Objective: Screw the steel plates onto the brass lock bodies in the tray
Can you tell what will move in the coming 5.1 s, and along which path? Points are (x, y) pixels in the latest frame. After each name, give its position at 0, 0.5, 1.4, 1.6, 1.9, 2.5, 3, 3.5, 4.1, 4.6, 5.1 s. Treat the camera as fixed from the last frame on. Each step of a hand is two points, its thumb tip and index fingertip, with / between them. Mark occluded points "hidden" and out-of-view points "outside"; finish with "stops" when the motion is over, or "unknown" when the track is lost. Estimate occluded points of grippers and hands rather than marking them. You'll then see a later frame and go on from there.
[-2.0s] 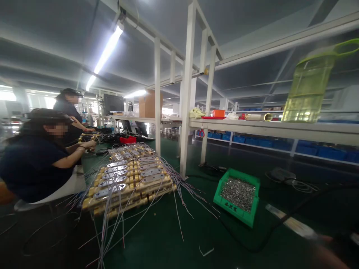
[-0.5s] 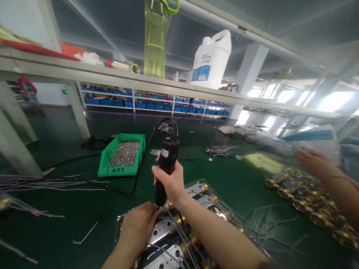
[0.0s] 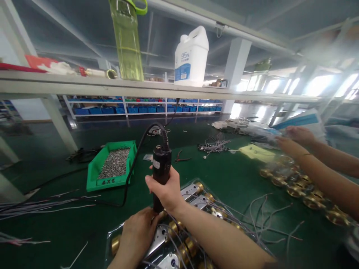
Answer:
black corded electric screwdriver: (161, 176) (162, 176) (165, 173) (165, 173) (165, 175) (166, 172) (165, 171) (171, 168) (181, 165) (174, 171) (177, 171)
left hand: (156, 213)/(156, 216) (156, 212)/(158, 211) (156, 215)/(160, 215) (152, 219)/(160, 216) (151, 219)/(160, 215) (159, 213)/(163, 219) (158, 216)/(157, 225) (155, 214)/(157, 217) (151, 212)/(145, 218) (151, 217)/(148, 221) (148, 210)/(145, 218)
right hand: (145, 176)/(152, 171) (145, 175)/(154, 168) (147, 177)/(154, 168) (148, 176)/(155, 169) (147, 177)/(153, 169) (151, 172)/(158, 169) (154, 170)/(159, 168) unknown

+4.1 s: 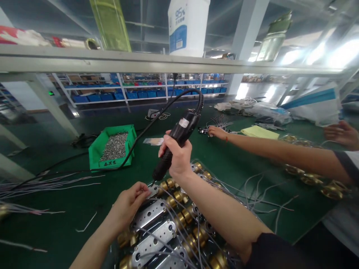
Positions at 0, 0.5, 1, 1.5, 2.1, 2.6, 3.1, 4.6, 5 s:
black corded electric screwdriver: (176, 144) (170, 151) (174, 151) (161, 154) (148, 155) (152, 158) (153, 158) (168, 154) (175, 160)
left hand: (151, 189)/(147, 194) (151, 193)/(150, 196) (147, 187)/(147, 194) (157, 193)/(156, 194) (128, 181)/(133, 183) (115, 197)/(120, 186) (130, 198)/(136, 195) unknown
right hand: (165, 136)/(168, 133) (162, 139)/(165, 139) (171, 136)/(174, 138) (145, 153)/(153, 150) (132, 167)/(139, 161) (133, 171)/(142, 166) (135, 167)/(139, 156) (153, 153)/(157, 147) (167, 150)/(170, 148)

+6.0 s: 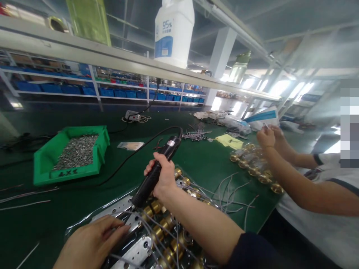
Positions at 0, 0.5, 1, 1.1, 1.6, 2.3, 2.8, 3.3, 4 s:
black corded electric screwdriver: (157, 170) (158, 169) (163, 164) (163, 164) (160, 164) (150, 165) (128, 166) (129, 167) (130, 164)
left hand: (126, 225)/(122, 236) (130, 220)/(121, 234) (129, 213)/(134, 215) (129, 213)/(135, 216) (133, 211)/(132, 216) (128, 220)/(135, 215) (116, 225)/(124, 217) (115, 215)/(113, 222) (67, 245)/outside
right hand: (155, 153)/(157, 155) (156, 151)/(158, 153) (156, 150)/(159, 149) (154, 151)/(157, 149) (148, 155)/(152, 152) (131, 164)/(139, 160) (102, 186)/(114, 170) (100, 184)/(117, 174) (103, 184)/(118, 173)

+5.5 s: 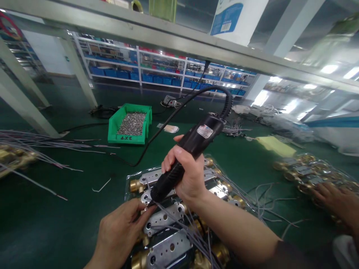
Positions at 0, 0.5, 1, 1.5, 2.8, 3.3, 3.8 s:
black corded electric screwdriver: (186, 157) (176, 158) (167, 161) (169, 158) (144, 167) (151, 187) (138, 182)
left hand: (149, 208)/(144, 213) (150, 205)/(144, 211) (143, 207)/(143, 198) (144, 204)/(146, 205) (143, 203)/(143, 204) (111, 207)/(114, 206) unknown
right hand: (175, 148)/(176, 135) (155, 158)/(160, 147) (144, 162)/(150, 152) (150, 156)/(155, 146) (110, 183)/(128, 169) (117, 199)/(130, 186) (113, 201)/(118, 175)

